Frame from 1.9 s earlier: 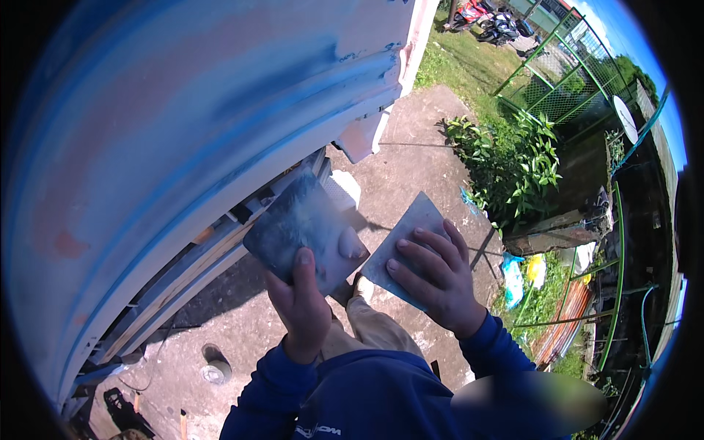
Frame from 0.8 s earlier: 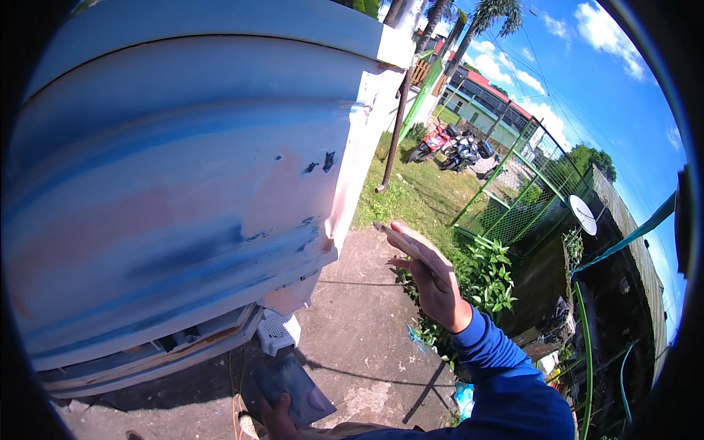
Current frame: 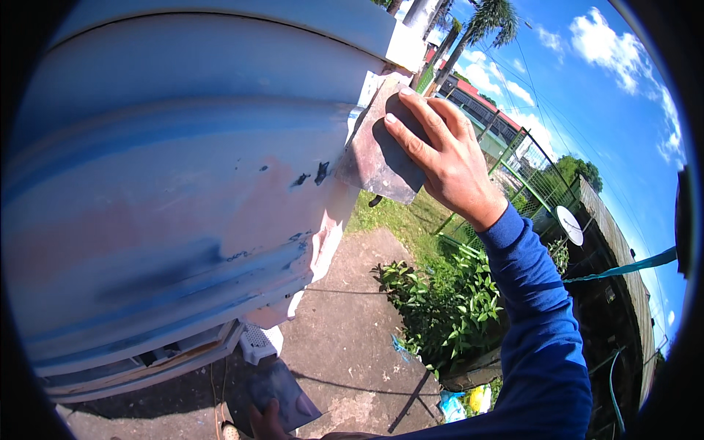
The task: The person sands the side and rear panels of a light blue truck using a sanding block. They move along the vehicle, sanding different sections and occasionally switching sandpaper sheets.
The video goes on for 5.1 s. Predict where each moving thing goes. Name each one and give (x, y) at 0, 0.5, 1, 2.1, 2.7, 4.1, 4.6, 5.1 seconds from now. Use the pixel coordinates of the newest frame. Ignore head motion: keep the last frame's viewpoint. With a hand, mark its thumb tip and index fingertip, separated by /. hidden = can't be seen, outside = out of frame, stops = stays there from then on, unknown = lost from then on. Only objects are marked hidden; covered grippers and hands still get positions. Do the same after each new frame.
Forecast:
mottled metal putty plate with pink filler: (282, 397) (284, 403) (257, 327) (272, 378) (263, 359) (286, 384) (278, 384) outside
plain gray metal spreader plate: (383, 143) (375, 191) (365, 303) (344, 241) (356, 313) (355, 297) (344, 405) (239, 409)
left hand: (270, 404)/(249, 388) (273, 411)/(262, 397) (249, 341)/(238, 317) (265, 388)/(251, 365) (255, 367)/(249, 348) (281, 393)/(276, 380) (271, 388)/(270, 378) outside
right hand: (422, 150)/(386, 119) (411, 200)/(377, 173) (395, 306)/(363, 299) (375, 252)/(348, 231) (386, 319)/(352, 308) (381, 299)/(353, 280) (344, 410)/(324, 401) (252, 409)/(238, 417)

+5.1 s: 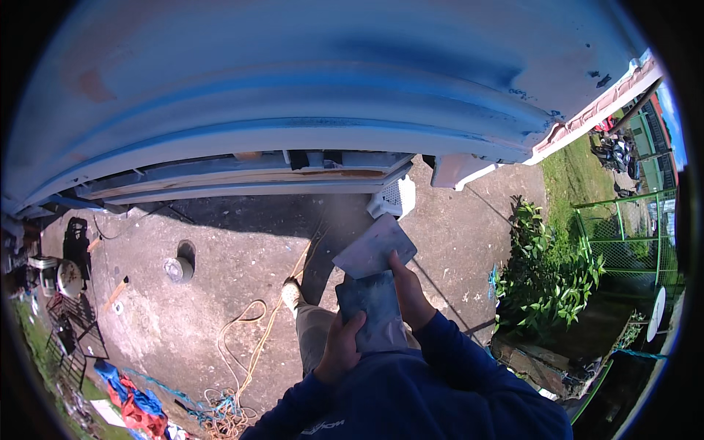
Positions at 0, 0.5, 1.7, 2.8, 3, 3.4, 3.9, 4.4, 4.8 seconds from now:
mottled metal putty plate with pink filler: (371, 311) (239, 311) (343, 283) (351, 283) (356, 284) (353, 288) (346, 288) (339, 293) (339, 293)
plain gray metal spreader plate: (374, 247) (228, 271) (344, 238) (349, 239) (354, 240) (354, 244) (343, 245) stops
small black rubber spreader: hidden hidden hidden hidden hidden hidden (622, 88) (575, 120) (549, 131)
left hand: (360, 309)/(362, 296) (228, 313)/(230, 301) (334, 283)/(333, 270) (339, 287)/(339, 270) (345, 299)/(346, 277) (342, 287)/(337, 273) (332, 286)/(335, 281) (326, 291)/(321, 279) (327, 290)/(325, 279)
right hand: (390, 253)/(366, 256) (351, 158)/(354, 149) unknown

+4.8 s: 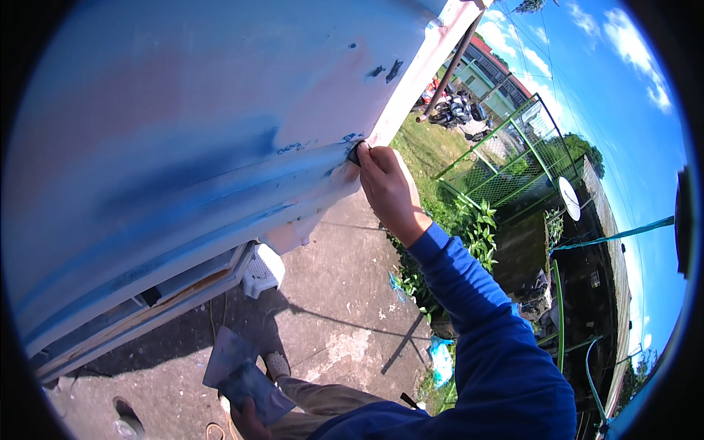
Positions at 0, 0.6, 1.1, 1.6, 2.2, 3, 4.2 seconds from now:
mottled metal putty plate with pink filler: (255, 395) (253, 397) (265, 392) (262, 386) (259, 391) (276, 387) (239, 377)
plain gray metal spreader plate: (229, 356) (227, 360) (235, 350) (230, 338) (229, 343) (255, 328) (230, 314)
small black rubber spreader: (355, 154) (346, 185) (396, 222) (358, 181) (324, 188) (358, 195) (470, 101)
left hand: (243, 399)/(236, 389) (243, 405)/(229, 393) (254, 398)/(243, 383) (253, 396)/(242, 377) (250, 401)/(242, 383) (267, 394)/(261, 376) (227, 382)/(228, 362)
right hand: (362, 167)/(358, 144) (354, 197)/(349, 180) (399, 228)/(388, 220) (363, 190)/(358, 180) (327, 195)/(322, 189) (358, 207)/(351, 197) (471, 111)/(474, 89)

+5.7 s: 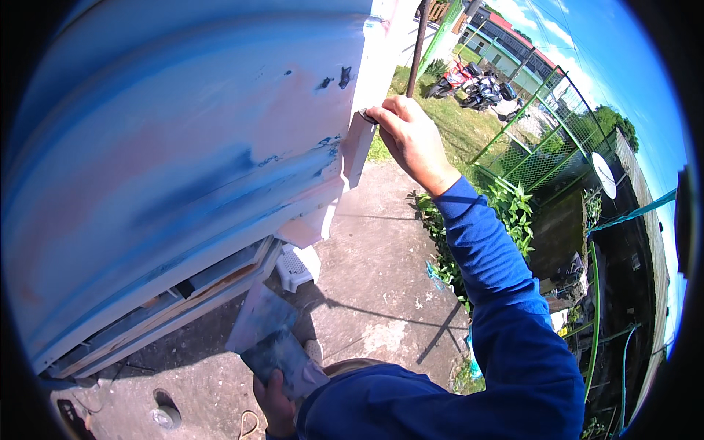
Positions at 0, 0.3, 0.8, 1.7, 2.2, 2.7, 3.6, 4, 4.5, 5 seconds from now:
mottled metal putty plate with pink filler: (284, 364) (275, 373) (233, 393) outside (113, 438) (94, 428) hidden hidden hidden outside
plain gray metal spreader plate: (261, 318) (246, 328) (198, 358) (126, 437) (93, 426) (78, 414) hidden hidden hidden (91, 432)
small black rubber spreader: (370, 117) (366, 217) (340, 227) outside (108, 393) (76, 408) (102, 403) (114, 400) (143, 313) hidden
left hand: (272, 371)/(264, 355) (266, 381)/(258, 364) (222, 404)/(217, 392) outside outside/(110, 436) (91, 433)/(92, 424) unknown
right hand: (381, 127)/(373, 115) (376, 223)/(368, 214) (344, 232)/(337, 211) outside/(150, 439) (111, 398)/(106, 393) (77, 408)/(72, 402) unknown

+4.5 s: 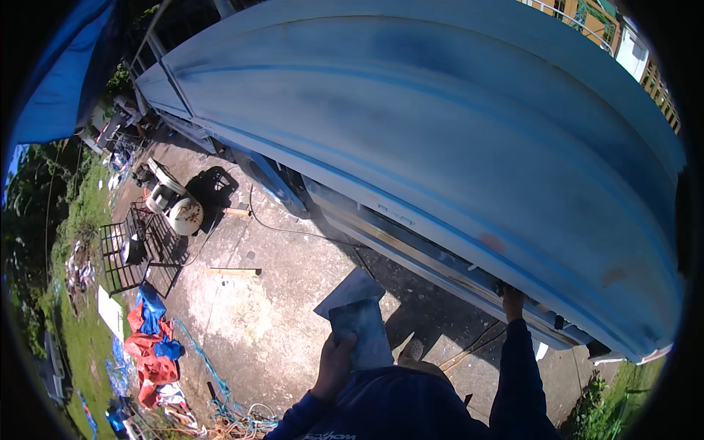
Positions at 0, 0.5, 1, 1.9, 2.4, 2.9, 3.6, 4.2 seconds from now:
mottled metal putty plate with pink filler: (361, 333) (385, 348) (403, 356) (233, 349) (257, 368) (242, 343) (241, 342) (300, 311)
plain gray metal spreader plate: (349, 293) (362, 314) (376, 308) (227, 376) (220, 365) outside (227, 349) (241, 357)
left hand: (350, 334)/(355, 328) (377, 348)/(382, 340) (391, 359)/(392, 345) (212, 375)/(222, 363) (218, 373)/(221, 363) outside (240, 363)/(250, 355) (248, 366)/(250, 349)
right hand: (503, 286)/(505, 279) (509, 282)/(512, 275) (412, 308)/(388, 316) (232, 348)/(215, 320) (250, 363)/(243, 340) (240, 336)/(240, 330) (255, 369)/(259, 370) (303, 323)/(298, 308)

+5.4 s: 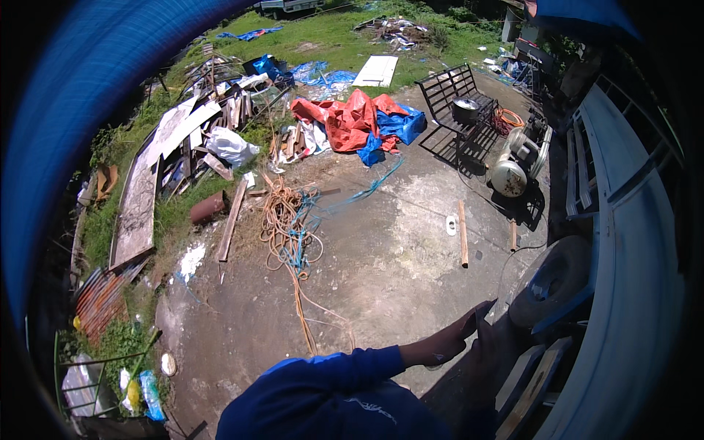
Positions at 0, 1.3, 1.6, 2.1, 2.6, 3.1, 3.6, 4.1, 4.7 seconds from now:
mottled metal putty plate with pink filler: (484, 321) (474, 308) (450, 328) (413, 344) (451, 349) (451, 356) (444, 311) (443, 289) (502, 295)
plain gray metal spreader plate: (468, 321) (428, 327) (428, 329) (414, 318) (406, 339) (449, 328) (447, 293) (451, 278) (432, 292)
left hand: (462, 350)/(488, 305) (423, 334)/(421, 324) (431, 337)/(424, 313) (422, 348)/(424, 340) (404, 325)/(396, 306) (439, 361)/(443, 341) (435, 329)/(445, 314) (437, 306)/(451, 292) (427, 285)/(433, 286)
right hand: (477, 338)/(484, 321) (474, 312)/(465, 311) (452, 334)/(445, 326) (425, 347)/(422, 331) (451, 360)/(451, 337) (450, 368)/(459, 346) (448, 323)/(455, 300) (449, 298)/(456, 280) (498, 297)/(506, 287)

